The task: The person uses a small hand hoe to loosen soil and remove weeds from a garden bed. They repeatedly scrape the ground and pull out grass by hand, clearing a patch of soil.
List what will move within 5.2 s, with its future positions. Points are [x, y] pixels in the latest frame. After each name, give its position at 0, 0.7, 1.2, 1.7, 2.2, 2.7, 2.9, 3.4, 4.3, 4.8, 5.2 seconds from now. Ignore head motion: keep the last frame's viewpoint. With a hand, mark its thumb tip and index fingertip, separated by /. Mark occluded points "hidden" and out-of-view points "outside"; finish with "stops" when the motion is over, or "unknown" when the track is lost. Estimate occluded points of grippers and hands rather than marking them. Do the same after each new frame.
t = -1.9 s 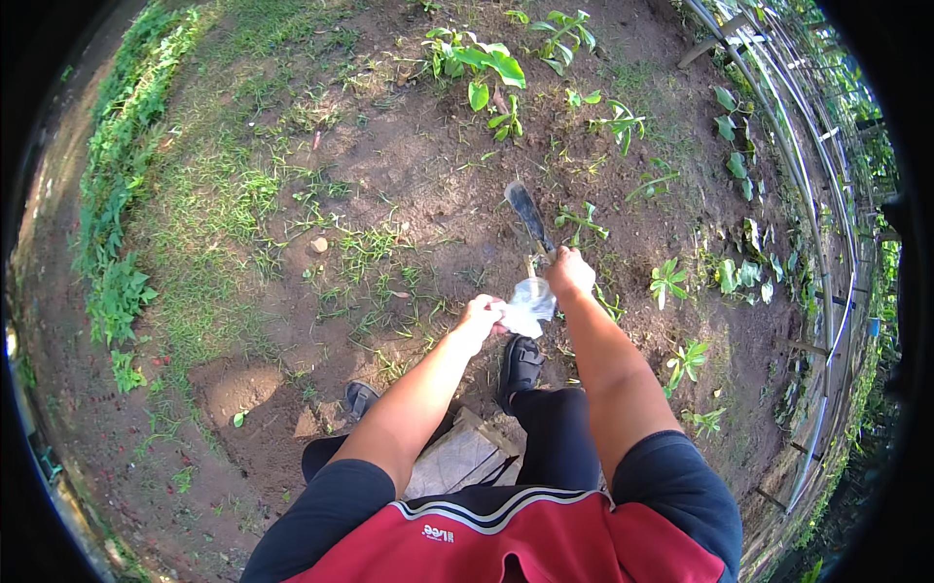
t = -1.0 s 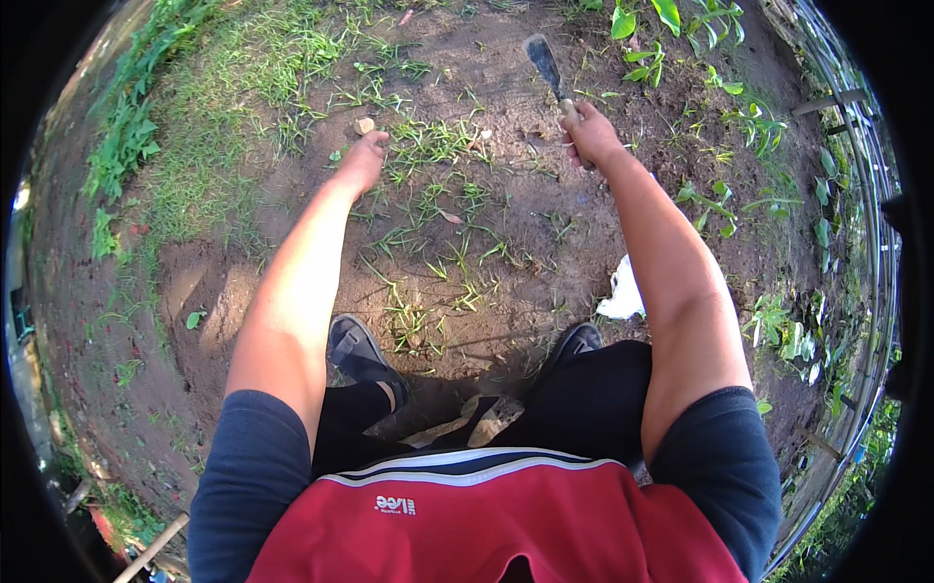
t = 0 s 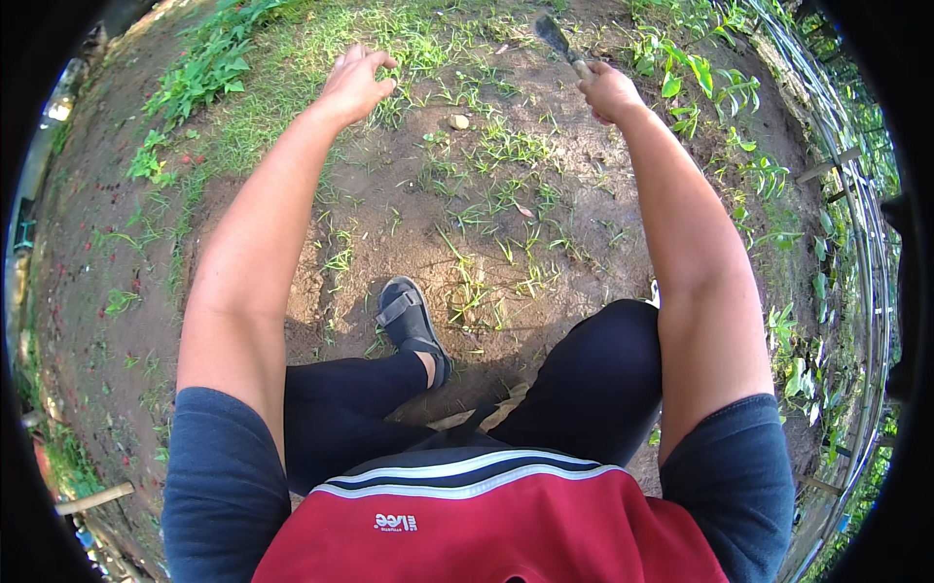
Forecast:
small hand hoe with dark blade: [566, 51] [416, 155] [515, 141] [521, 89] [486, 195] [488, 187] [482, 187] [487, 194] [507, 180] [499, 182] [507, 183]
left hand: [389, 82]/[390, 66] [226, 142]/[242, 126] [268, 136]/[269, 128] [373, 112]/[374, 105] [438, 204]/[451, 203] [448, 214]/[450, 207] [447, 213]/[448, 208] [441, 207]/[443, 203] [447, 201]/[446, 193] [460, 188]/[458, 186] [454, 187]/[455, 183]
right hand: [578, 83]/[584, 82] [448, 167]/[453, 158] [547, 167]/[565, 177] [548, 102]/[553, 89] [520, 199]/[519, 193] [521, 195]/[518, 198] [513, 199]/[507, 201] [515, 201]/[511, 197] [538, 183]/[532, 181] [527, 194]/[520, 188] [539, 194]/[530, 186]

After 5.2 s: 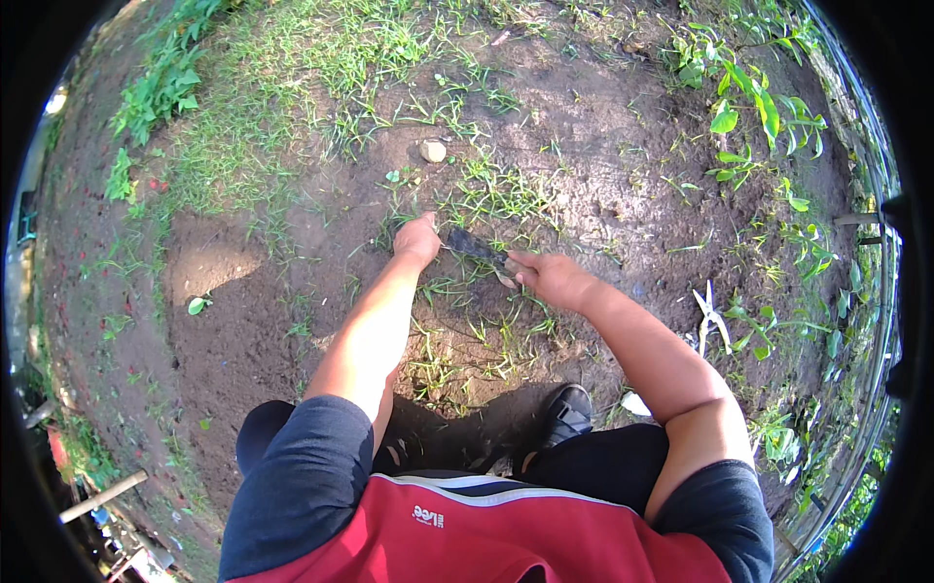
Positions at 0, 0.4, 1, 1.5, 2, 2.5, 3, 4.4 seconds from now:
small hand hoe with dark blade: [483, 252] [474, 236] [472, 252] [465, 245] [466, 253] [449, 240] [468, 245] [428, 247]
bunch of grass weeds: [413, 220] [407, 223] [416, 216] [399, 217] [409, 214] [413, 219] [369, 221] [391, 240]
left hand: [427, 232]/[431, 222] [407, 240]/[410, 235] [423, 224]/[423, 221] [406, 226]/[402, 220] [410, 222]/[409, 218] [408, 217]/[406, 215] [362, 211]/[359, 208] [382, 233]/[377, 235]
right hand: [521, 274]/[513, 254] [509, 249]/[508, 242] [511, 286]/[504, 260] [498, 266]/[495, 249] [505, 286]/[497, 262] [484, 262]/[476, 241] [501, 264]/[499, 246] [464, 264]/[456, 243]

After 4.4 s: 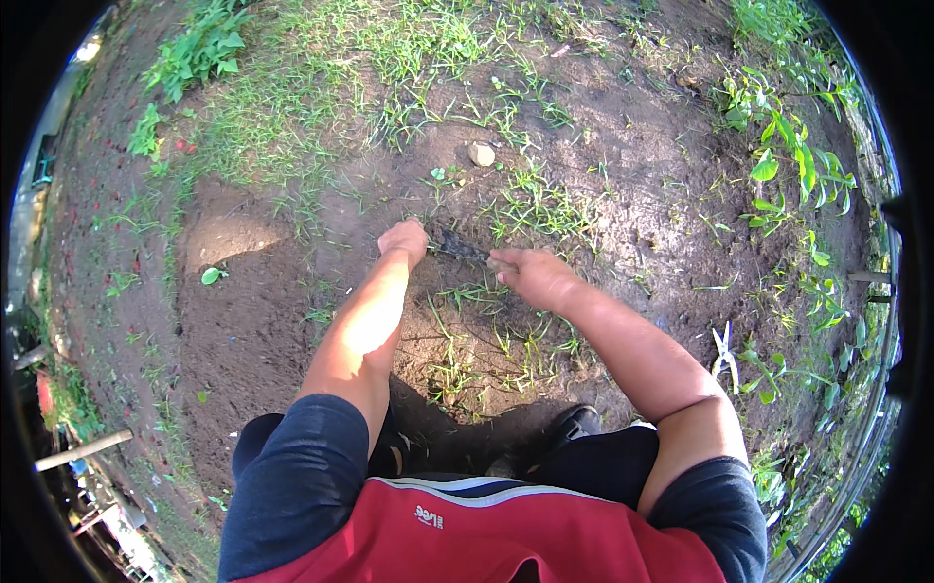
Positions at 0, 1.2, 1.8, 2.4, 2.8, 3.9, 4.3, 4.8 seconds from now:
small hand hoe with dark blade: [468, 252] [475, 285] [494, 280] [556, 277] [552, 271] [544, 285] [551, 285] [550, 261]
bunch of grass weeds: [426, 238] [436, 238] [410, 228] [482, 241] [500, 235] [494, 225] [485, 226] [479, 229]
left hand: [416, 229]/[410, 230] [420, 249]/[421, 242] [412, 236]/[402, 235] [469, 245]/[480, 230] [495, 242]/[497, 230] [484, 231]/[487, 213] [479, 235]/[477, 215] [476, 240]/[467, 226]
right hand: [503, 275]/[496, 252] [502, 317]/[499, 293] [522, 303]/[517, 277] [591, 317]/[584, 291] [580, 310]/[575, 286] [567, 322]/[560, 290] [589, 326]/[569, 294] [582, 307]/[578, 280]

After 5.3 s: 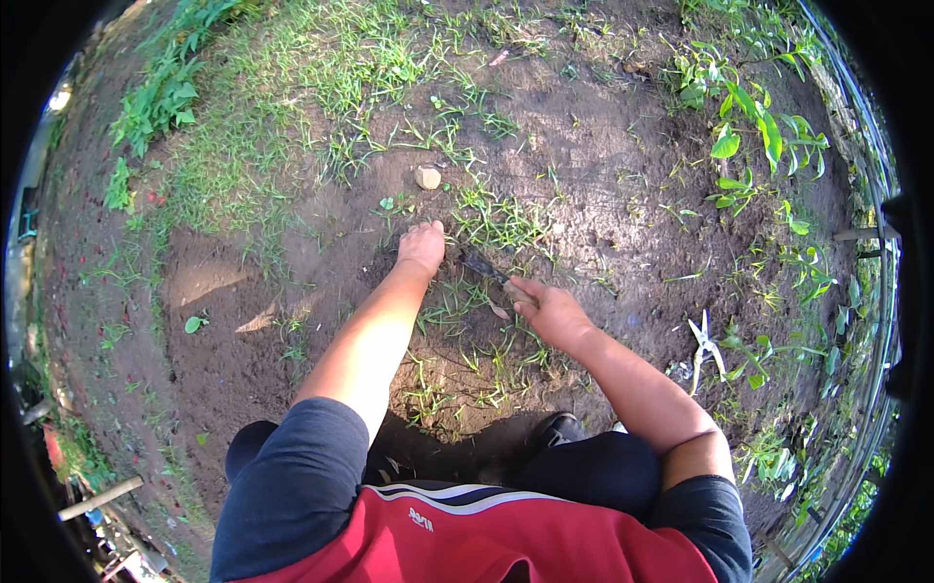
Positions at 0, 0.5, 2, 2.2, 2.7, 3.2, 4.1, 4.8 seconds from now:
small hand hoe with dark blade: [490, 273] [485, 275] [472, 243] [463, 246] [335, 382] [329, 383] [330, 382] [320, 380]
bunch of grass weeds: [441, 236] [441, 234] [278, 291] [291, 294] [311, 367] [327, 344] [326, 337] [310, 336]
left hand: [433, 237]/[432, 232] [429, 236]/[433, 228] [289, 297]/[282, 295] [290, 307]/[285, 298] [302, 381]/[307, 356] [317, 356]/[315, 340] [320, 344]/[322, 340] [302, 349]/[303, 345]
right hand: [521, 305]/[517, 279] [513, 307]/[507, 274] [493, 236]/[494, 233] [494, 258]/[492, 247] [365, 391]/[361, 370] [356, 405]/[360, 379] [356, 401]/[356, 380] [339, 398]/[353, 378]

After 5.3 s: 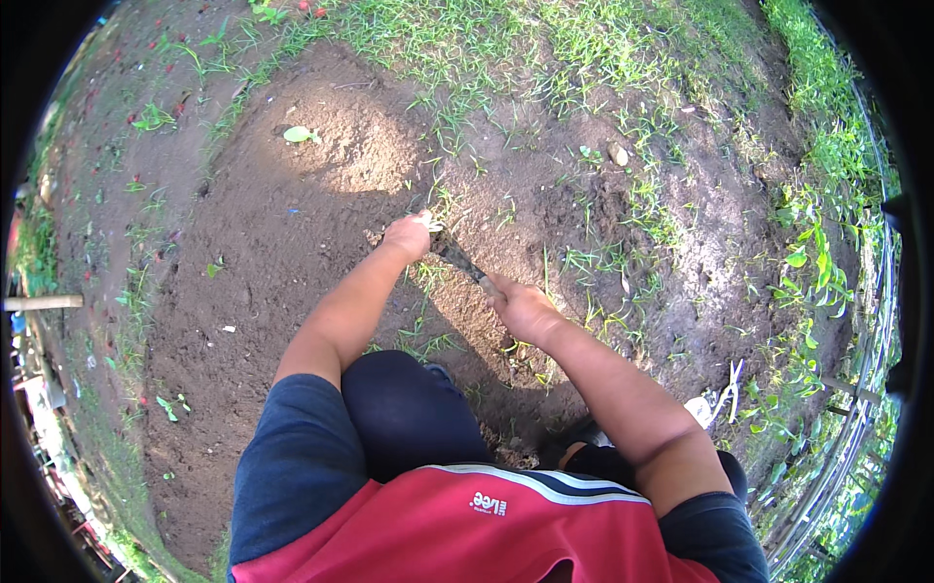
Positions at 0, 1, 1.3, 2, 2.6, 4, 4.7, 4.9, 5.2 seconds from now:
small hand hoe with dark blade: [463, 262] [451, 253] [457, 260] [484, 248] [481, 240] [478, 237] [498, 238] [501, 230] [502, 228]
bunch of grass weeds: [433, 226] [419, 212] [422, 213] [457, 222] [456, 212] [447, 199] [468, 218] [473, 212] [471, 206]
left hand: [420, 231]/[420, 222] [410, 218]/[409, 210] [416, 214]/[413, 213] [440, 227]/[447, 199] [444, 206]/[441, 203] [435, 199]/[434, 193] [454, 218]/[456, 209] [460, 208]/[461, 198] [460, 204]/[461, 196]
right hand: [492, 297]/[494, 276] [482, 281]/[479, 267] [494, 303]/[490, 276] [506, 283]/[509, 262] [504, 276]/[505, 257] [504, 276]/[499, 258] [521, 266]/[520, 248] stops

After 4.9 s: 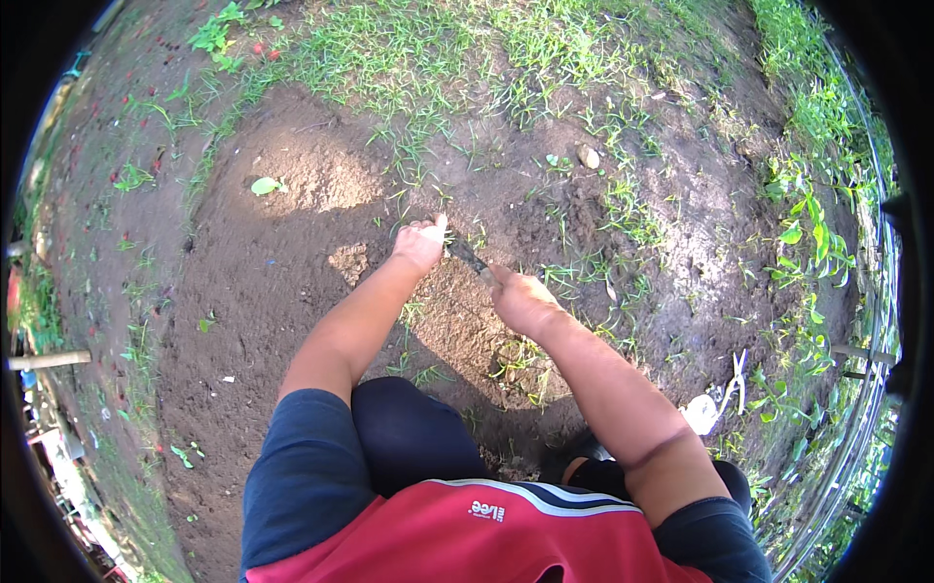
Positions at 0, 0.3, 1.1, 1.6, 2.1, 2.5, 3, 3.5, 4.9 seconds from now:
small hand hoe with dark blade: [471, 258] [472, 255] [444, 250] [437, 258] [530, 290] [526, 285] [518, 279] [545, 291] [488, 232]
bunch of grass weeds: [447, 239] [445, 232] [416, 231] [407, 226] [469, 243] [490, 248] [487, 239] [465, 266] [452, 224]
left hand: [433, 237]/[434, 226] [432, 233]/[433, 224] [405, 228]/[398, 231] [395, 225]/[397, 224] [456, 248]/[454, 239] [477, 242]/[478, 226] [476, 241]/[473, 234] [456, 270]/[452, 258] [434, 226]/[440, 200]
right hand: [498, 289]/[497, 270] [501, 289]/[498, 269] [474, 275]/[470, 258] [465, 291]/[467, 290] [559, 318]/[558, 299] [551, 312]/[550, 296] [545, 322]/[543, 297] [573, 318]/[566, 296] [506, 251]/[508, 237]

